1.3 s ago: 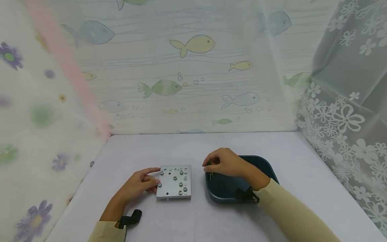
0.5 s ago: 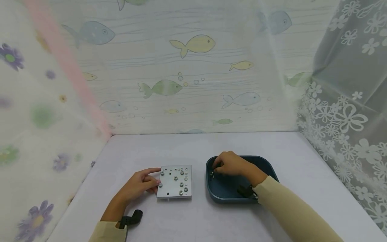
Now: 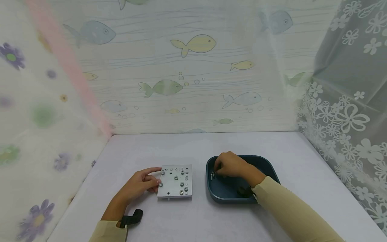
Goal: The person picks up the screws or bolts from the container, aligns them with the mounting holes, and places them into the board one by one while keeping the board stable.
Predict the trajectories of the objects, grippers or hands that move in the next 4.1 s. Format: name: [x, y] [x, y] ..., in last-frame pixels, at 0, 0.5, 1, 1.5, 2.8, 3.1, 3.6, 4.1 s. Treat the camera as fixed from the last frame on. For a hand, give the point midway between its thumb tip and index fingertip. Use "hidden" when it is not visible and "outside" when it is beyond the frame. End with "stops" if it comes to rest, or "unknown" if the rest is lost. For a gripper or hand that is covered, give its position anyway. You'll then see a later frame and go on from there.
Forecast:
small silver screw: hidden hidden [213, 170] [212, 166] [192, 173] [184, 178] [175, 186] [171, 187]
right hand: [213, 172] [214, 174] [213, 171] [211, 165] [191, 172] [184, 177] [175, 185] [169, 187]

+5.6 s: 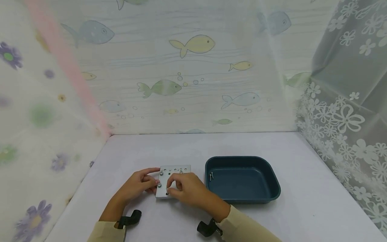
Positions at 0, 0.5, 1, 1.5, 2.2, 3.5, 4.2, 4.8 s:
right hand: [165, 189] [164, 193] [165, 193] [166, 194] [169, 190] [202, 173] [212, 173] [211, 177]

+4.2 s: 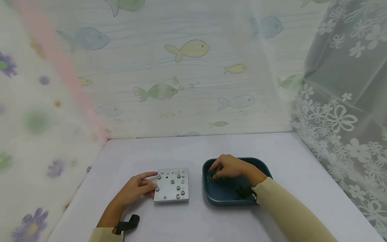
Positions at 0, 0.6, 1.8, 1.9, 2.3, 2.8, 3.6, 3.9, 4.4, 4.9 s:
silver bolt: [210, 178] [210, 178] [209, 183] [210, 183] [211, 184] [212, 181] [208, 171] [203, 168] [195, 167] [188, 168]
right hand: [209, 175] [209, 179] [208, 182] [209, 182] [211, 183] [212, 180] [208, 170] [203, 167] [195, 165] [187, 166]

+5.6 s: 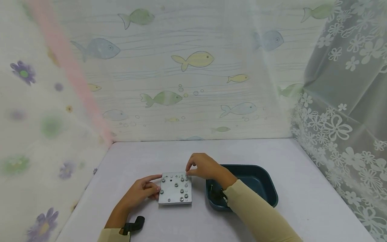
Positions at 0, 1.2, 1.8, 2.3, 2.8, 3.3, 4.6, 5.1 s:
right hand: [185, 173] [183, 174] [184, 176] [186, 174] [197, 175] [206, 179] [213, 188] [214, 187]

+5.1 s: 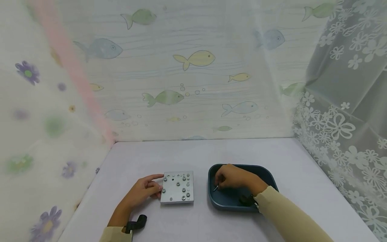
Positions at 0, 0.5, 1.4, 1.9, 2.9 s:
silver bolt: [216, 188] [214, 180] [196, 172] [178, 173] [172, 178]
right hand: [215, 186] [213, 179] [195, 172] [177, 171] [169, 177]

